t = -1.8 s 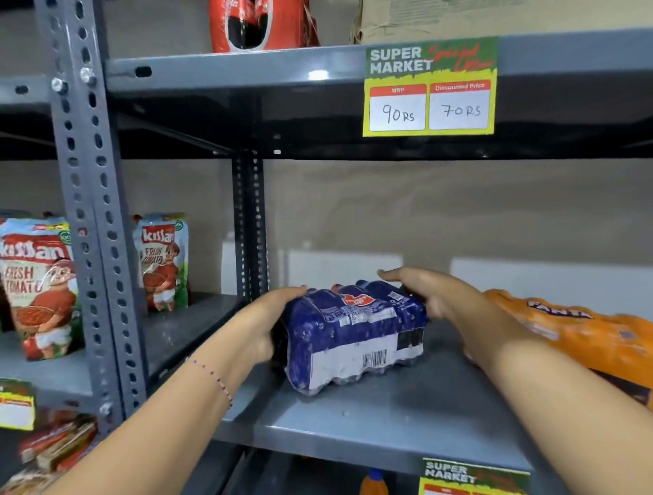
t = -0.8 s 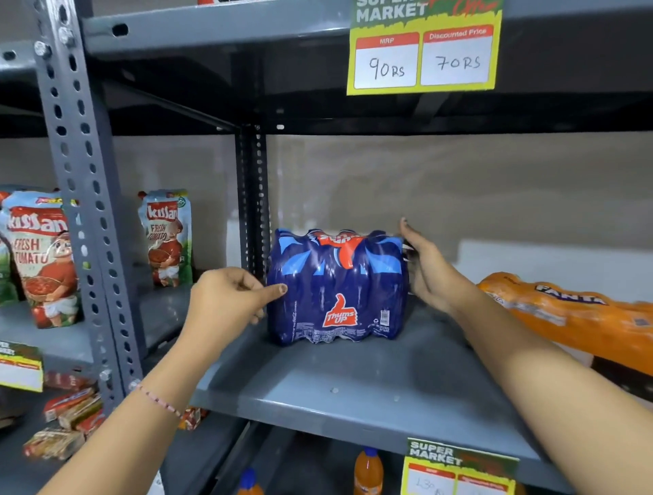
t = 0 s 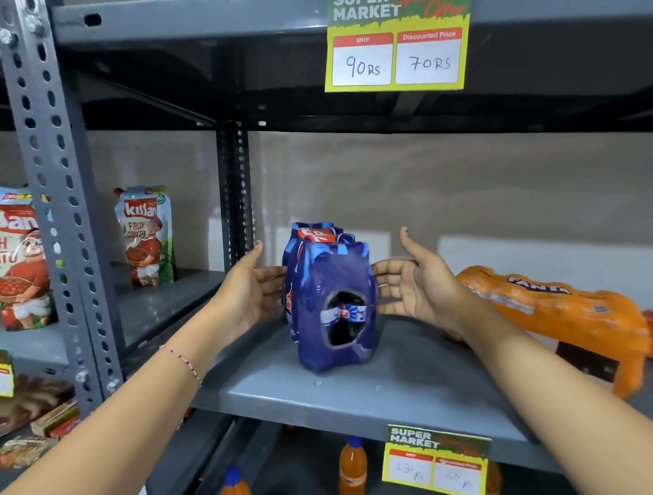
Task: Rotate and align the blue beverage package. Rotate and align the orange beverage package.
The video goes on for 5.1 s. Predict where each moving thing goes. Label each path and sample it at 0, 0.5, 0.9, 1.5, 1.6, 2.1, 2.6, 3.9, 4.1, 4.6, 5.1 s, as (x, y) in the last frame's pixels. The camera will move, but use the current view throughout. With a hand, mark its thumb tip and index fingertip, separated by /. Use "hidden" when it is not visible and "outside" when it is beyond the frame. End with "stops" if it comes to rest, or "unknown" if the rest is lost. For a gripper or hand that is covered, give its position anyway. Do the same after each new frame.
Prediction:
blue Thums Up bottle pack: (329, 298) (326, 300) (312, 295) (331, 290) (331, 291) (328, 291) (270, 288) stops
orange Fanta bottle pack: (551, 325) (551, 325) (551, 325) (551, 325) (551, 325) (551, 325) (542, 329) (574, 316) (587, 325) (571, 322) (547, 310)
left hand: (262, 244)/(291, 272) (314, 333)/(296, 269) (256, 315)/(258, 269) (261, 297)/(279, 272) (261, 299)/(279, 270) (245, 268)/(252, 239) (502, 262)/(475, 273) (489, 305)/(479, 318) (494, 292)/(489, 309) (515, 232)/(513, 266) (534, 330)/(495, 281)
right hand: (398, 231)/(366, 276) (376, 227)/(349, 255) (360, 240)/(350, 262) (367, 304)/(383, 285) (366, 305)/(383, 284) (385, 290)/(399, 288) (595, 291)/(577, 316) outside/(601, 284) outside/(651, 314) (638, 319)/(611, 300) (599, 326)/(582, 289)

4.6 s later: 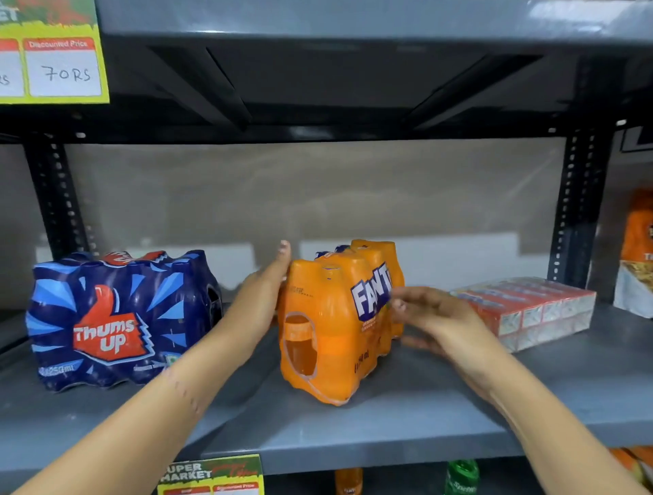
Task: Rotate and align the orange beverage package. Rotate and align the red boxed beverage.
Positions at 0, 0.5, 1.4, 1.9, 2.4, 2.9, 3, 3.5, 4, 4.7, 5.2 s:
orange Fanta bottle pack: (342, 319) (345, 308) (355, 302) stops
red Maaza carton pack: (525, 311) (525, 311) (525, 311) (532, 316) (556, 308) (555, 308) (549, 308) (547, 307) (566, 312) (545, 314) (537, 314)
left hand: (288, 239)/(308, 270) (321, 331)/(305, 286) (341, 270)/(292, 213) (503, 299)/(504, 308) (533, 326)/(499, 280) (541, 281)/(532, 299) (522, 281)/(526, 321) (469, 248)/(477, 290) (521, 266)/(531, 305) (477, 247)/(523, 300) (519, 271)/(523, 321)
right hand: (392, 309)/(386, 292) (383, 317)/(388, 282) (462, 254)/(463, 257) (528, 264)/(540, 287) (578, 270)/(576, 286) (591, 238)/(561, 253) (594, 240)/(556, 270) outside/(594, 288) outside/(579, 293) outside/(569, 304) (613, 237)/(547, 276)

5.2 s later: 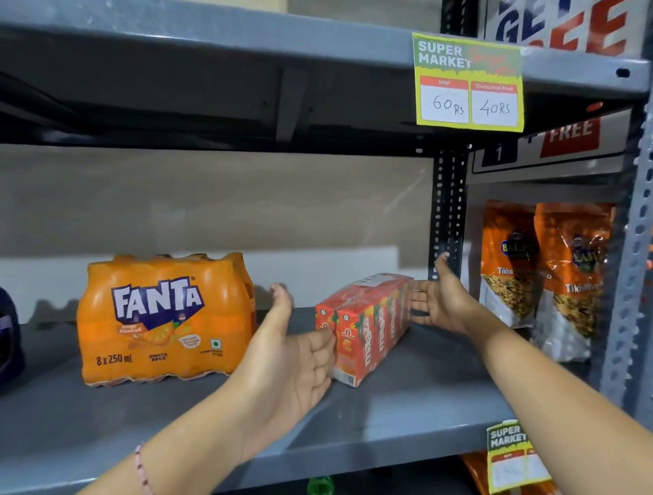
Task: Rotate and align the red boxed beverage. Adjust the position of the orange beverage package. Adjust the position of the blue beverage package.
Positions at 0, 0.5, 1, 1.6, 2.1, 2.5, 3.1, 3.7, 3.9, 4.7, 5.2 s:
blue Thums Up bottle pack: (9, 337) (9, 337) (9, 337) (9, 337) (9, 337) (9, 337) (9, 337) (9, 337) (9, 337) (9, 337) (52, 322)
orange Fanta bottle pack: (166, 318) (166, 318) (166, 318) (166, 318) (166, 318) (166, 318) (174, 316) (166, 345) (166, 352) (203, 353) (203, 353)
red Maaza carton pack: (364, 327) (377, 318) (376, 318) (396, 352) (405, 363) (422, 359) (422, 359) (422, 359) (422, 359) (422, 359) hidden
left hand: (288, 283)/(332, 335) (283, 267)/(315, 308) (325, 287)/(335, 305) (337, 319)/(335, 326) (339, 332)/(333, 327) (161, 289)/(161, 275) (102, 309)/(120, 318) (49, 342)/(82, 353) (35, 353)/(63, 364) outside outside
right hand: (445, 251)/(403, 289) (434, 286)/(432, 304) (431, 281)/(418, 300) (473, 300)/(448, 318) (488, 311)/(463, 329) (478, 274)/(493, 256) (199, 320)/(234, 310) (192, 353)/(235, 338) (194, 365)/(235, 360) outside outside

